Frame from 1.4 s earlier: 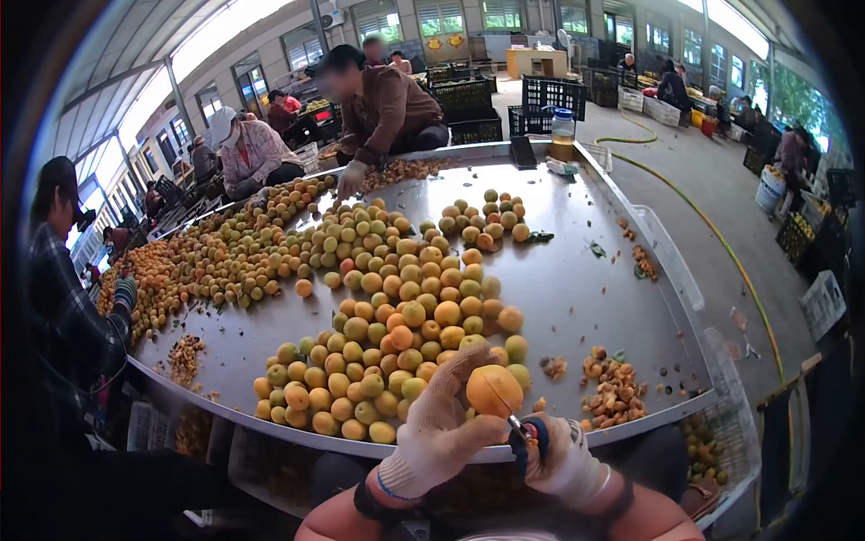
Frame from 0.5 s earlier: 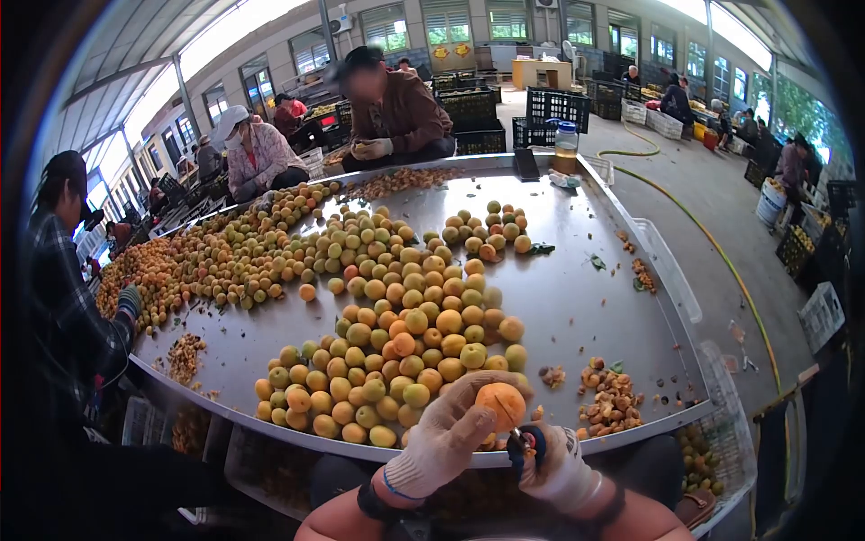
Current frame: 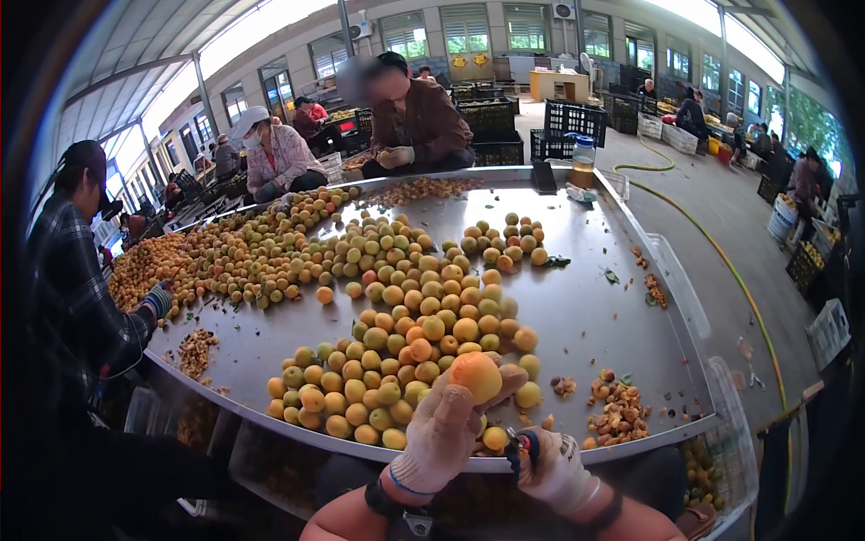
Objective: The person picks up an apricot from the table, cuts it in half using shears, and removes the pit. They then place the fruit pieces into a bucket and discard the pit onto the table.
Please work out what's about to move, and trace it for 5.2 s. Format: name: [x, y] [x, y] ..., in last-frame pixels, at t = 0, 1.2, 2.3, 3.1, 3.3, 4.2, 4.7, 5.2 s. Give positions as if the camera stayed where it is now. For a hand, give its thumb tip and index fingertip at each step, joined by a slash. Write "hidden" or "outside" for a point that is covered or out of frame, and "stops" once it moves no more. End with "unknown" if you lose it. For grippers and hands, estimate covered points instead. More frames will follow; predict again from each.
red-handled curved cutting tool: [519, 440] [561, 455] [581, 397] [693, 396] [686, 418] [634, 390] [678, 374] [644, 371]
orange apricot: [476, 377] [532, 429] [545, 430] [557, 447] [562, 451] [568, 443] hidden hidden
yellow-green apricot: [469, 349] [469, 349] [469, 349] [469, 349] [469, 349] [469, 349] [469, 349] [513, 369]
left hand: [460, 386]/[492, 363] [519, 404]/[537, 418] [549, 448]/[544, 401] [567, 448]/[568, 422] [568, 454]/[572, 430] [561, 452]/[574, 421] [554, 425]/[541, 409] [514, 376]/[495, 351]
right hand: [520, 449]/[521, 439] [531, 459]/[541, 434] [554, 411]/[549, 399] [670, 380]/[647, 412] [665, 406]/[634, 432] [612, 380]/[605, 402] [663, 356]/[644, 379] [625, 361]/[612, 380]

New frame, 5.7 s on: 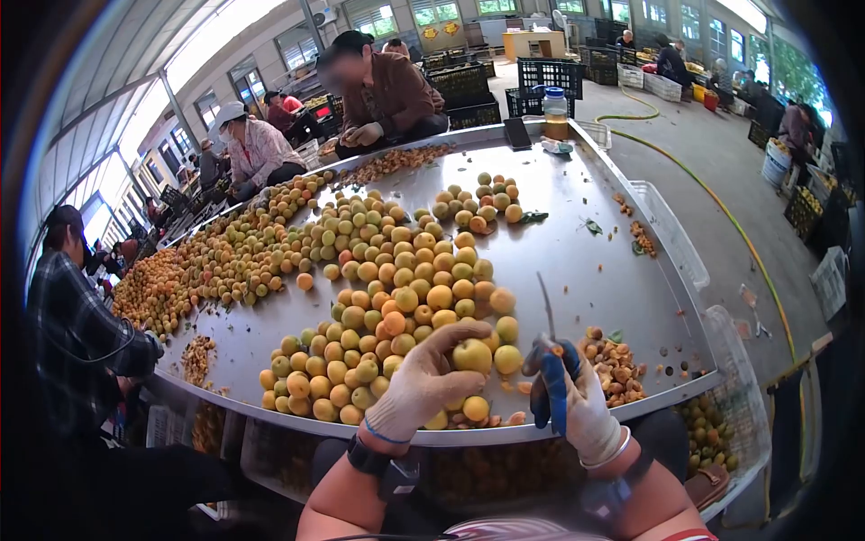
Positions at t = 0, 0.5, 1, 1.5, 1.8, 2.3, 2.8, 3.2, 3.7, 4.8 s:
red-handled curved cutting tool: [556, 346] [531, 385] [527, 393] [529, 397] [517, 410] [504, 420] [496, 417] [510, 411] [509, 411] [540, 377]
yellow-green apricot: [472, 357] [490, 392] [488, 395] [485, 380] [474, 374] [466, 379] [468, 374] [481, 375] [481, 374] hidden
left hand: [482, 373]/[480, 326] [493, 413]/[500, 362] [488, 416]/[500, 364] [485, 401]/[496, 348] [478, 403]/[474, 336] [483, 407]/[460, 349] [455, 388]/[471, 346] [481, 408]/[468, 334] [468, 385]/[482, 347] [495, 393]/[505, 390]
right hand: [558, 349]/[541, 358] [529, 394]/[518, 405] [521, 404]/[508, 399] [537, 388]/[523, 437] [510, 421]/[503, 417] [498, 428]/[500, 412] [489, 429]/[492, 411] [500, 424]/[500, 404] [499, 420]/[500, 405] [516, 385]/[517, 385]

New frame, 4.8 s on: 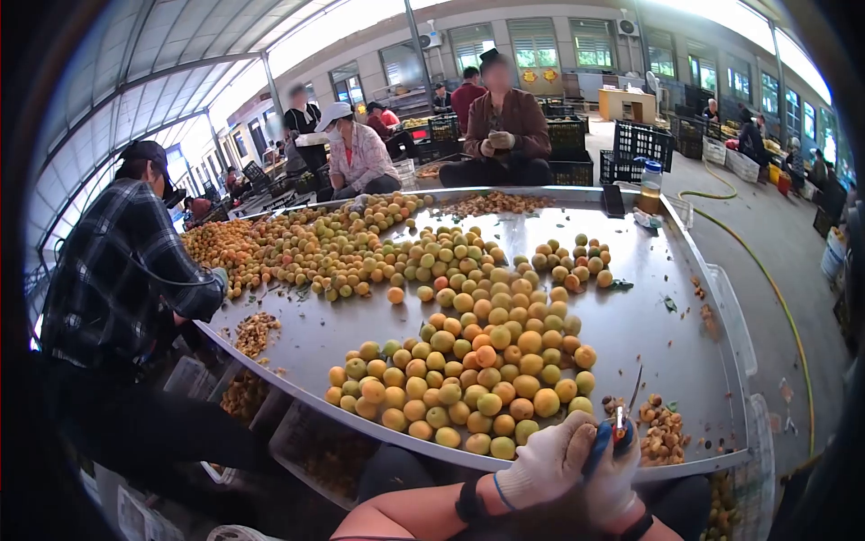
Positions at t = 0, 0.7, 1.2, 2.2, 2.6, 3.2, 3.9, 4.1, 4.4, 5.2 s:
red-handled curved cutting tool: [622, 423] [600, 438] [608, 425] [638, 448] [650, 456] [618, 451] [615, 450] [610, 461] [589, 468] [570, 462]
yellow apricot: hidden hidden hidden [626, 458] [610, 469] [569, 469] [566, 458] [567, 442] [561, 432] [568, 418]
left hand: [590, 429]/[594, 429] [585, 432]/[586, 439] [592, 430]/[591, 422] [617, 472]/[633, 433] [602, 491]/[617, 445] [561, 489]/[586, 438] [559, 497]/[571, 433] [580, 482]/[578, 414] [573, 476]/[574, 401] [575, 434]/[579, 394]
right hand: [602, 427]/[601, 427] [590, 443]/[592, 439] [598, 426]/[604, 415] [625, 460]/[623, 426] [619, 482]/[616, 454] [613, 457]/[599, 455] [606, 459]/[592, 458] [602, 470]/[592, 462] [586, 480]/[584, 457] [562, 469]/[568, 450]

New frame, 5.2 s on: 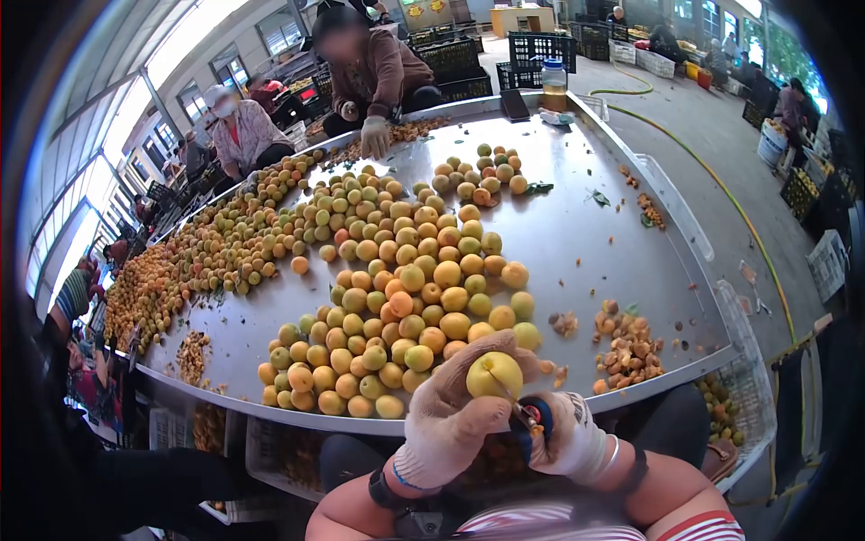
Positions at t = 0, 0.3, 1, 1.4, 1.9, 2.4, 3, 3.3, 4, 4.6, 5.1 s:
red-handled curved cutting tool: [524, 417] [531, 398] [532, 395] [510, 396] [548, 363] [542, 385] [546, 405] [591, 378] [738, 390] [676, 406] [621, 390]
yellow apricot: [493, 379] [506, 361] [506, 361] [433, 333] hidden hidden hidden [518, 381] [585, 430] [583, 424] [580, 419]
left hand: [503, 408]/[505, 337] [509, 379]/[508, 320] [510, 372]/[510, 332] [386, 339]/[440, 318] [525, 377]/[527, 366] [522, 378]/[527, 388] [529, 405]/[522, 403] [496, 341]/[548, 374] [587, 444]/[602, 400] [590, 434]/[593, 396] [559, 437]/[572, 396]
right hand: [517, 427]/[518, 403] [525, 407]/[525, 392] [524, 407]/[528, 392] [510, 408]/[515, 394] [525, 379]/[532, 368] [530, 398]/[539, 389] [530, 412]/[533, 389] [573, 386]/[562, 389] [704, 381]/[674, 417] [642, 390]/[616, 382] [626, 380]/[581, 369]

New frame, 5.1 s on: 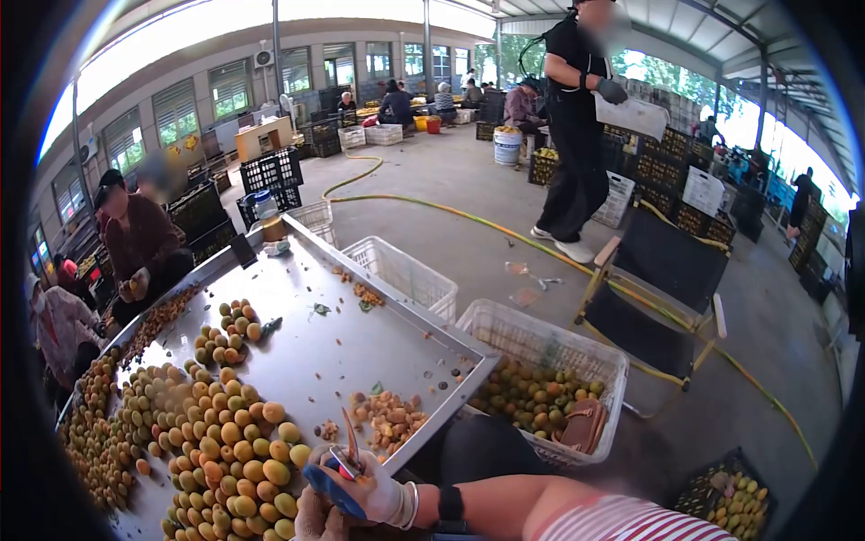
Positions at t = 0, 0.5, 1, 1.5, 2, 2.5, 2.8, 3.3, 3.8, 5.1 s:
red-handled curved cutting tool: [347, 465] [334, 438] [331, 440] [323, 465] [347, 419] [341, 457] [339, 467] [372, 412] [359, 406] [331, 454]
yellow apricot: [330, 498] [333, 495] [336, 493] [328, 496] [320, 499] [337, 505] [328, 499] [314, 488] [310, 526] [301, 505]
left hand: [340, 515]/[324, 484] [348, 508]/[342, 482] [347, 501]/[346, 481] [347, 503]/[325, 469] [329, 502]/[326, 478] [349, 515]/[344, 486] [353, 517]/[349, 491] [317, 494]/[312, 480] [316, 537]/[314, 526] [315, 518]/[289, 499]
right hand: [340, 458]/[307, 465] [316, 447]/[309, 452] [316, 434]/[303, 437] [292, 482]/[297, 483] [318, 414]/[338, 454] [304, 470]/[334, 489] [309, 495]/[310, 495] [347, 423]/[337, 417] [354, 435]/[336, 410] [331, 459]/[313, 471]

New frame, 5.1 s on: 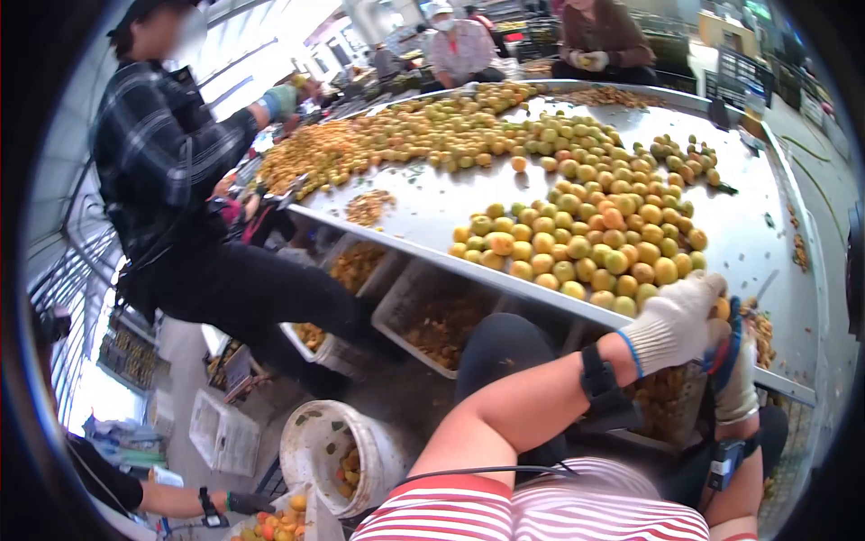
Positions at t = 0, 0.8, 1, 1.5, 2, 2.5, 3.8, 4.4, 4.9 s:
red-handled curved cutting tool: [746, 308] [740, 316] [740, 313] [729, 311] [745, 299] [760, 283] [732, 274] [745, 284] [727, 291]
yellow apricot: [720, 308] hidden hidden hidden [718, 296] [706, 336] hidden hidden hidden
golden apricot: hidden hidden hidden hidden hidden hidden [694, 249] [720, 262] [719, 269]
left hand: [717, 327]/[717, 295] [722, 316]/[725, 293] [720, 309]/[725, 286] [707, 306]/[714, 297] [701, 275]/[709, 279] [706, 337]/[712, 325] [692, 235]/[701, 236] [728, 254]/[722, 256] [730, 285]/[723, 250]
right hand: [742, 312]/[720, 302] [728, 303]/[721, 306] [727, 300]/[720, 306] [714, 302]/[713, 301] [734, 289]/[724, 292] [746, 279]/[745, 281] [731, 278]/[725, 276] [754, 286]/[728, 298] [724, 297]/[718, 287]

